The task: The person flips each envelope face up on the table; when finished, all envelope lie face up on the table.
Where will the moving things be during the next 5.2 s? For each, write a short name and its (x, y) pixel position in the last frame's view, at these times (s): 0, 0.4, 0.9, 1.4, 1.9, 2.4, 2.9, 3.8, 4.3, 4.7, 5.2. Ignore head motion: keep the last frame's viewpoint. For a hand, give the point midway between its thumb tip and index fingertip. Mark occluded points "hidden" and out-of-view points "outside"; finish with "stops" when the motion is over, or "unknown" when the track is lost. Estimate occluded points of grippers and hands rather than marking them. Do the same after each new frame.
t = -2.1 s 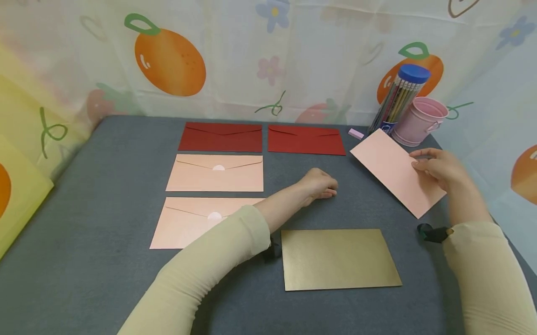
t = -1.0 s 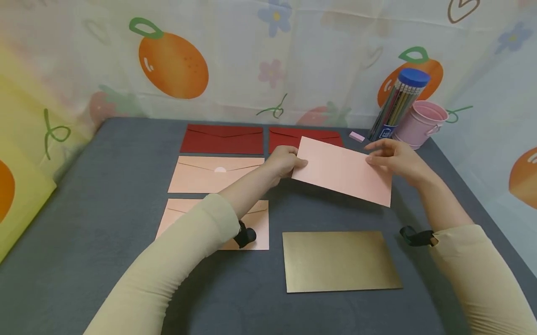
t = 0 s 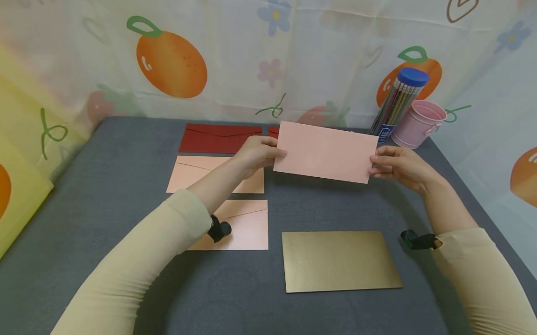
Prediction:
pink envelope: (325, 153) (328, 149) (323, 159) (320, 168) (316, 173) stops
left hand: (281, 151) (278, 149) (273, 152) (269, 161) (267, 167) (266, 165) (267, 169) (287, 174) (305, 213) (307, 232) (298, 244)
right hand: (367, 158) (365, 153) (360, 153) (355, 160) (351, 164) (348, 166) (347, 165) (341, 176) (329, 218) (329, 234) (336, 241)

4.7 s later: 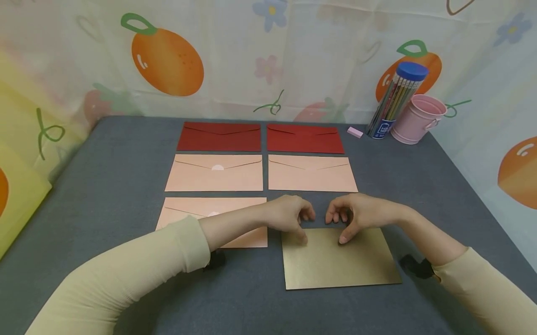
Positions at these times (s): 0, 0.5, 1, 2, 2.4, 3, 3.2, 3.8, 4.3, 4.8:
gold envelope: (337, 257) (338, 258) (337, 252) (328, 195) (321, 182) (322, 174) (325, 170) (324, 162) (319, 172) (319, 187)
left hand: (305, 230) (297, 242) (296, 235) (285, 179) (278, 168) (270, 170) (269, 169) (266, 162) (265, 165) (267, 172)
right hand: (328, 231) (335, 239) (338, 230) (353, 179) (362, 177) (366, 177) (369, 175) (366, 170) (358, 170) (361, 180)

